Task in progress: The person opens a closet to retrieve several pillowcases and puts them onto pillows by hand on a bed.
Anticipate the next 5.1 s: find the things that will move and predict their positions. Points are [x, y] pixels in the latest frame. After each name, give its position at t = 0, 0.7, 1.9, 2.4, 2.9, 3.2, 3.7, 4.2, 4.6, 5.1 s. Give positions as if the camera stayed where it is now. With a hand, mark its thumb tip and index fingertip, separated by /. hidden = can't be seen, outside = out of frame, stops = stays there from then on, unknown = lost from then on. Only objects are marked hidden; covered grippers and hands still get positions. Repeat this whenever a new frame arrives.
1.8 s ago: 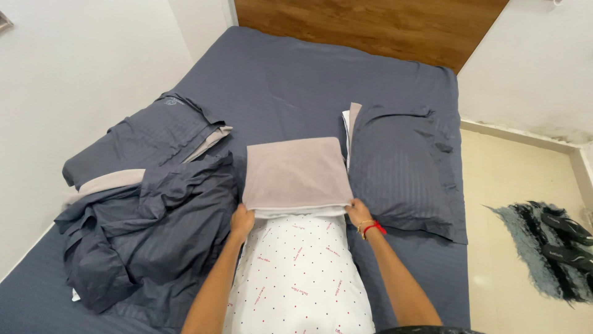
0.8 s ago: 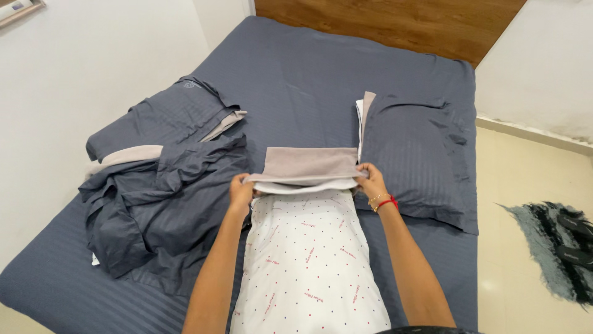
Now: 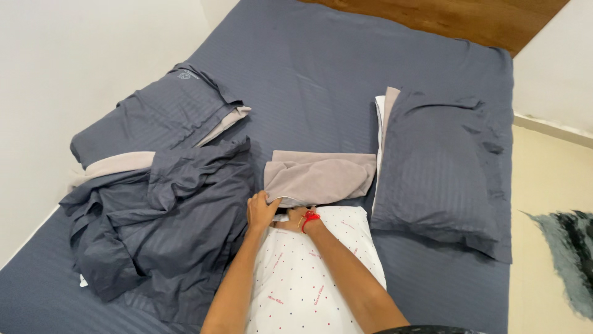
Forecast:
beige pillowcase: [320, 177] [322, 173] [326, 178] [317, 179] [317, 182] [310, 186] [308, 186] [310, 184] [309, 183] [318, 184]
left hand: [280, 200]/[267, 196] [276, 196]/[267, 196] [276, 224]/[277, 220] [265, 231]/[267, 229] [279, 220]/[278, 206] [328, 233]/[312, 212] [326, 237]/[310, 218] [317, 219]/[316, 212] [316, 219]/[319, 212] [311, 217]/[313, 213]
right hand: [271, 226]/[286, 211] [291, 214]/[306, 200] [287, 204]/[291, 185] [339, 184]/[342, 180] [343, 200]/[345, 201] [334, 211]/[341, 216] [339, 214]/[343, 208] [349, 214]/[349, 205] [341, 215]/[343, 214] [360, 238]/[367, 227]

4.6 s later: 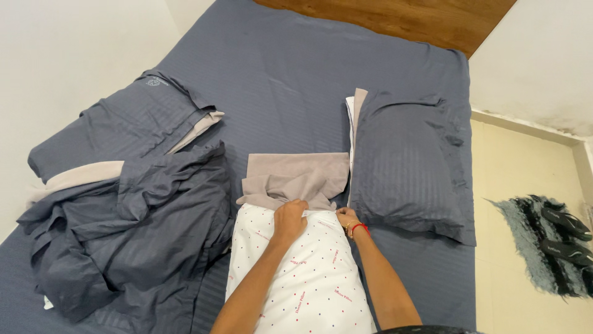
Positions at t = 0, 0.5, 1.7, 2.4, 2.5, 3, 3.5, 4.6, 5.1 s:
beige pillowcase: [295, 180] [304, 181] [306, 183] [307, 186] [307, 187] [304, 181] [308, 184] stops
left hand: [303, 216]/[306, 209] [298, 215]/[300, 210] [269, 206]/[269, 200] [256, 211]/[259, 202] [253, 212]/[254, 205] [254, 207]/[252, 205] [263, 223]/[264, 217] [269, 224]/[266, 217] [264, 213]/[265, 215]
right hand: [328, 210]/[330, 210] [347, 232]/[353, 221] [251, 247]/[268, 240] [269, 238]/[273, 226] [277, 230]/[281, 219] [264, 240]/[259, 219] [274, 239]/[276, 221] [296, 215]/[295, 212] [288, 219]/[288, 212]

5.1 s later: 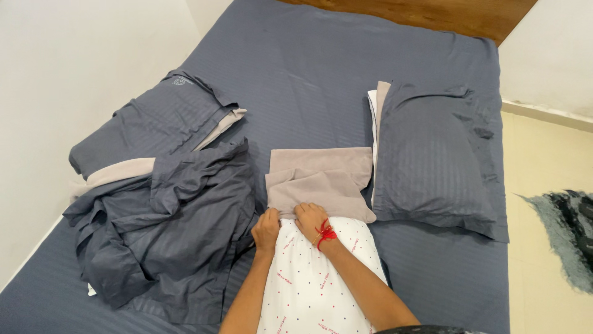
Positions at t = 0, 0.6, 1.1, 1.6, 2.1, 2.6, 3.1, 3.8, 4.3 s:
beige pillowcase: [320, 182] [320, 183] [309, 186] [299, 185] [304, 184] [309, 184] [315, 183] [310, 190] [309, 197]
left hand: [274, 215]/[274, 217] [277, 224]/[269, 219] [266, 239]/[261, 223] [267, 232]/[268, 224] [255, 235]/[250, 230] [265, 243]/[257, 235] [284, 226]/[283, 217] [258, 243]/[250, 236] [263, 259]/[259, 249]
right hand: [297, 221]/[297, 214] [302, 222]/[298, 216] [318, 215]/[313, 205] [345, 221]/[346, 214] [345, 229]/[348, 207] [350, 226]/[357, 211] [366, 221]/[365, 206] [358, 231]/[358, 219] [358, 246]/[361, 233]

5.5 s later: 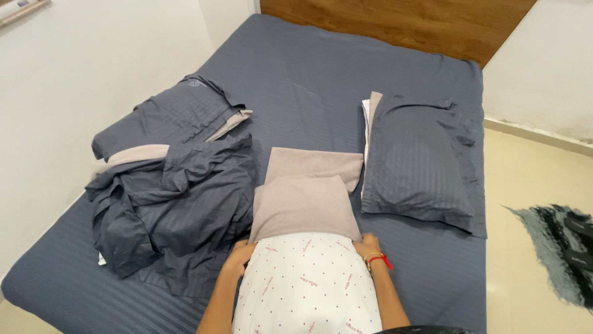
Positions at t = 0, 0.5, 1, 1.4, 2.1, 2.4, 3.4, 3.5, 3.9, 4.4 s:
beige pillowcase: [309, 192] [311, 194] [312, 192] [308, 194] [301, 129] [291, 107] [293, 148] [292, 148] [286, 127] [278, 138]
white dotted pillow: [306, 269] [309, 270] [311, 264] [309, 265] [312, 192] [299, 161] [293, 181] [292, 182] [291, 172] [289, 191]
left hand: [261, 245]/[259, 244] [266, 240]/[263, 232] [262, 234]/[263, 226] [258, 240]/[257, 236] [248, 160]/[242, 158] [253, 138]/[242, 134] [258, 177]/[252, 169] [258, 176]/[252, 169] [253, 159]/[249, 152] [244, 174]/[245, 171]
right hand: [353, 242]/[362, 234] [352, 239]/[355, 232] [361, 234]/[367, 220] [350, 238]/[349, 228] [349, 157]/[359, 148] [335, 137]/[336, 128] [309, 167]/[317, 156] [310, 168]/[318, 156] [314, 152]/[316, 138] [321, 156]/[318, 146]

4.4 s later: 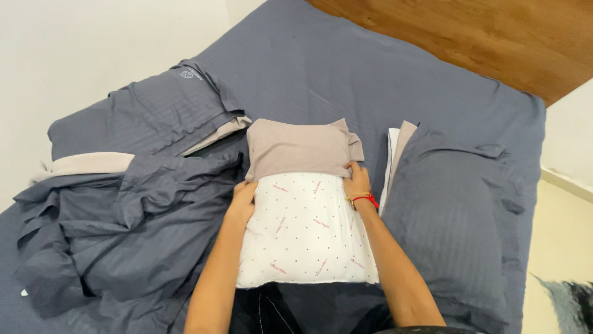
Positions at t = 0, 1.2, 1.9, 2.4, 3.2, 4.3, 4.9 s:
beige pillowcase: [301, 149] [307, 168] [306, 163] [309, 159] [311, 155] [307, 167] [311, 163]
white dotted pillow: [304, 212] [314, 237] [310, 229] [312, 221] [320, 214] [328, 216] [329, 220]
left hand: [258, 184]/[260, 180] [281, 217]/[278, 213] [340, 230]/[319, 200] [306, 189]/[310, 186] [280, 209]/[280, 193] [280, 223]/[278, 220] [282, 216]/[277, 211]
right hand: [347, 178]/[346, 166] [354, 210]/[360, 206] [342, 204]/[340, 199] [339, 210]/[337, 203] [321, 228]/[337, 200] [283, 242]/[286, 215] [345, 190]/[343, 179]

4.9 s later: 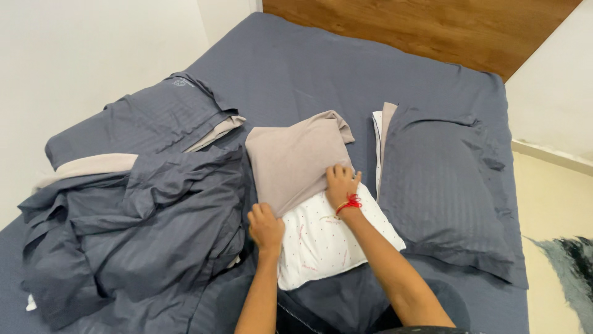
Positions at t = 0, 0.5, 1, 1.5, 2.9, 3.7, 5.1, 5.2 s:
beige pillowcase: [296, 161] [303, 177] [304, 180] [314, 194] [305, 198] [313, 205] [318, 226] [318, 223]
white dotted pillow: [320, 215] [317, 240] [318, 243] [318, 268] [308, 270] [316, 280] [325, 307] [324, 305]
left hand: [273, 217]/[267, 211] [272, 224]/[272, 219] [262, 229]/[255, 220] [266, 252]/[260, 238] [260, 260]/[253, 236] [256, 267]/[255, 249] [281, 297]/[285, 284] [288, 294]/[291, 283]
right hand: [332, 184]/[329, 173] [351, 217]/[350, 203] [362, 215]/[358, 205] [365, 243]/[364, 240] [351, 257]/[358, 250] [376, 260]/[379, 245] [365, 280]/[360, 254] [351, 269]/[350, 248]

